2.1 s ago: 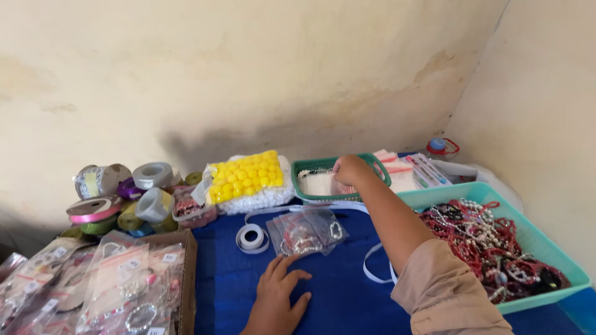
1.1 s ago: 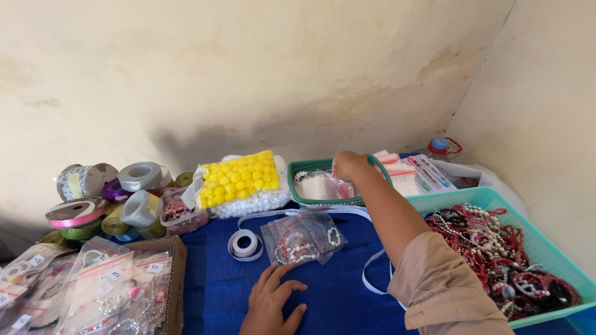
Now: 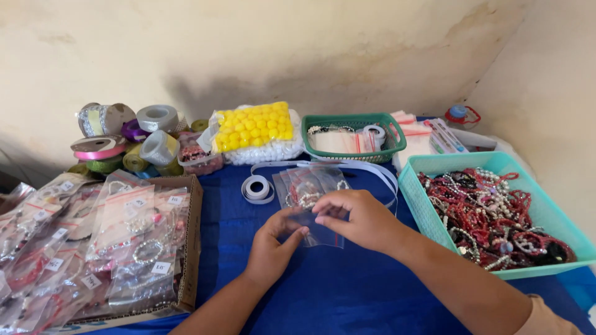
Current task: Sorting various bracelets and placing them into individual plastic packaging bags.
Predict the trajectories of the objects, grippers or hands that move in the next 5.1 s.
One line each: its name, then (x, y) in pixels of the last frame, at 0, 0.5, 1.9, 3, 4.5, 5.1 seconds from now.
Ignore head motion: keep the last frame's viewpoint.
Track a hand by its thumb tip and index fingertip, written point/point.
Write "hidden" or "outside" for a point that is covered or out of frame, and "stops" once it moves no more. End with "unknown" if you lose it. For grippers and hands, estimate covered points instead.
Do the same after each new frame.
clear zip bag with red seal: (317, 230) (308, 223) (316, 242) (303, 235) (314, 236) (308, 237)
left hand: (306, 233)/(300, 210) (295, 223)/(292, 207) (311, 242)/(307, 242) (299, 217)/(297, 221) (326, 256)/(317, 213) (319, 251)/(309, 219)
right hand: (320, 221)/(316, 213) (331, 225)/(325, 224) (328, 234)/(330, 236) (319, 247)/(320, 245) (321, 243)/(322, 238) (355, 226)/(356, 219)

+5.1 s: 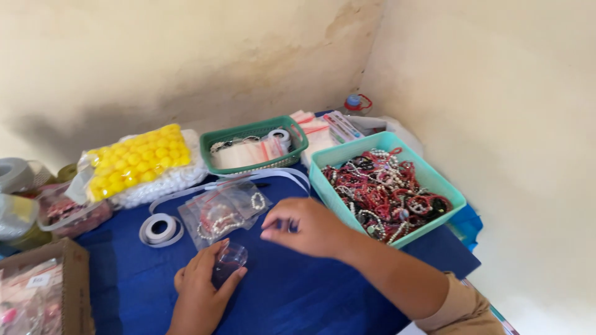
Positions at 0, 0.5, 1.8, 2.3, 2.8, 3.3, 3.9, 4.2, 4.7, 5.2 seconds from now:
clear zip bag with red seal: (227, 262) (228, 267) (231, 264) (232, 258) (218, 278) (169, 286) (169, 286) (169, 286) (169, 286) (197, 267)
red multi-loop bead bracelet: hidden (371, 196) (377, 158) (374, 156) (314, 184) (231, 266) (232, 263) (232, 263) (233, 250) (241, 223)
left hand: (242, 273)/(224, 242) (240, 275)/(222, 245) (239, 274)/(222, 243) (239, 275)/(206, 237) (254, 277)/(249, 252) (197, 255)/(241, 250) (236, 269)/(239, 250) (237, 271)/(235, 249) (221, 261)/(218, 254) (247, 280)/(204, 238)
right hand: (266, 239)/(267, 230) (367, 194)/(372, 191) (387, 144)/(385, 154) (388, 132)/(376, 140) (327, 146)/(316, 160) (235, 251)/(231, 261) (238, 248)/(236, 248) (240, 251)/(233, 241) (250, 235)/(247, 234) (257, 215)/(253, 213)

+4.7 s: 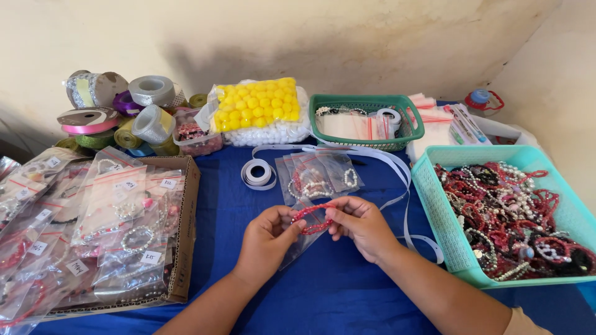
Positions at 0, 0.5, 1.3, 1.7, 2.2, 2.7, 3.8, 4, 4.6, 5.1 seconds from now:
clear zip bag with red seal: (298, 238) (304, 224) (302, 222) (294, 219) (296, 223) (306, 226) (317, 234) (325, 225) (324, 234) (327, 240)
red multi-loop bead bracelet: (314, 219) (327, 197) (328, 195) (323, 201) (320, 215) (310, 217) (314, 222) (325, 224) (324, 239) (327, 245)
left hand: (302, 225)/(300, 218) (322, 251)/(295, 199) (321, 238)/(299, 202) (311, 233)/(294, 190) (309, 238)/(298, 193) (312, 235)/(298, 191) (320, 223)/(301, 184) (323, 230)/(320, 202) (306, 206)/(311, 206) (312, 213)/(315, 214)
right hand: (333, 211)/(329, 209) (346, 194)/(341, 191) (347, 193)/(343, 189) (343, 196)/(338, 195) (334, 208)/(330, 207) (323, 212)/(321, 208) (330, 205)/(324, 201) (340, 197)/(339, 188) (333, 206)/(338, 184) (326, 215)/(333, 186)

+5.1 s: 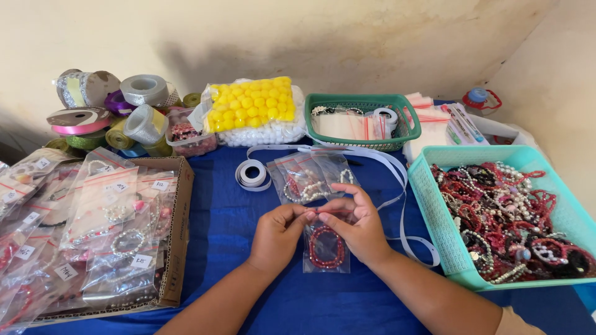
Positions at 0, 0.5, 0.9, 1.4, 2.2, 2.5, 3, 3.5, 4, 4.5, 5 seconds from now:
clear zip bag with red seal: (326, 243) (328, 246) (321, 234) (318, 228) (311, 207) (344, 182) (344, 175) stops
red multi-loop bead bracelet: (326, 248) (328, 250) (321, 240) (319, 235) (314, 214) (346, 184) (345, 177) stops
left hand: (311, 215)/(314, 216) (315, 218)/(316, 219) (306, 208)/(307, 208) (300, 204)/(303, 206) (289, 199)/(285, 182) (307, 220)/(303, 199) (312, 239)/(317, 231) (319, 249)/(323, 247) (319, 248)/(321, 244) stops
right hand: (325, 217)/(332, 187) (325, 219)/(335, 188) (334, 207)/(347, 183) (342, 199)/(356, 181) (326, 217)/(327, 208) (359, 184)/(360, 177) (354, 176)/(354, 167) (354, 142)/(357, 139) (358, 140)/(359, 131) (362, 125)/(360, 120) (355, 117)/(355, 108)

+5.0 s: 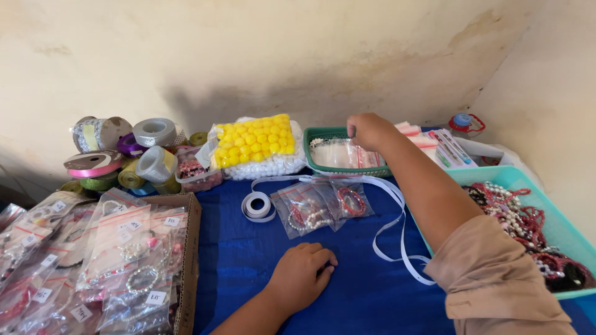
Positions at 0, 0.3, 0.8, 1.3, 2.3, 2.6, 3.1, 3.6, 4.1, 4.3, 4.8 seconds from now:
clear zip bag with red seal: (343, 154) (341, 174) (324, 245) (323, 240) (328, 245) (327, 246) (325, 241) (332, 244) (334, 244) (339, 243) (326, 252)
left hand: (331, 270)/(332, 264) (328, 257)/(331, 239) (324, 254)/(320, 246) (318, 236)/(313, 228) (332, 260)/(328, 265) (331, 262)/(328, 266) (327, 259)/(317, 267) (326, 253)/(319, 260) (332, 249)/(316, 222) (324, 244)/(319, 241) (321, 240)/(314, 255)
right hand: (353, 144)/(353, 135) (345, 170)/(339, 167) (331, 253)/(325, 238) (336, 241)/(335, 242) (330, 252)/(336, 254) (328, 255)/(337, 257) (329, 255)/(336, 254) (341, 247)/(353, 247) (350, 235)/(359, 229) (352, 230)/(354, 227) (346, 235)/(347, 234)

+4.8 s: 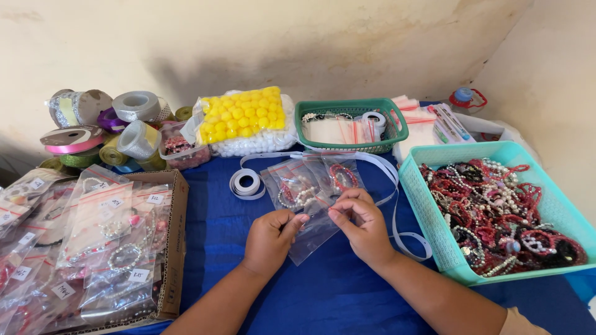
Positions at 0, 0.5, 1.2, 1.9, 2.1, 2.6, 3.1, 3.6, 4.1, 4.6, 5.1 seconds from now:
small red bead bracelet: hidden hidden hidden hidden hidden (430, 184) (436, 175) (443, 161) (358, 186) (316, 204) (302, 224)
left hand: (307, 218)/(300, 233) (298, 209)/(293, 224) (326, 253)/(303, 197) (316, 244)/(298, 207) (314, 245)/(294, 207) (308, 247)/(289, 207) (310, 244)/(291, 208) (314, 244)/(294, 208) (321, 237)/(301, 201) (318, 234)/(295, 199) (317, 231)/(292, 195)
right hand: (333, 213)/(333, 212) (340, 208)/(337, 204) (324, 220)/(323, 215) (353, 219)/(359, 202) (418, 180)/(425, 174) (436, 189)/(435, 184) (442, 165)/(442, 169) (453, 141)/(446, 142) (365, 167)/(363, 171) (319, 196)/(319, 195) (317, 226)/(322, 210)

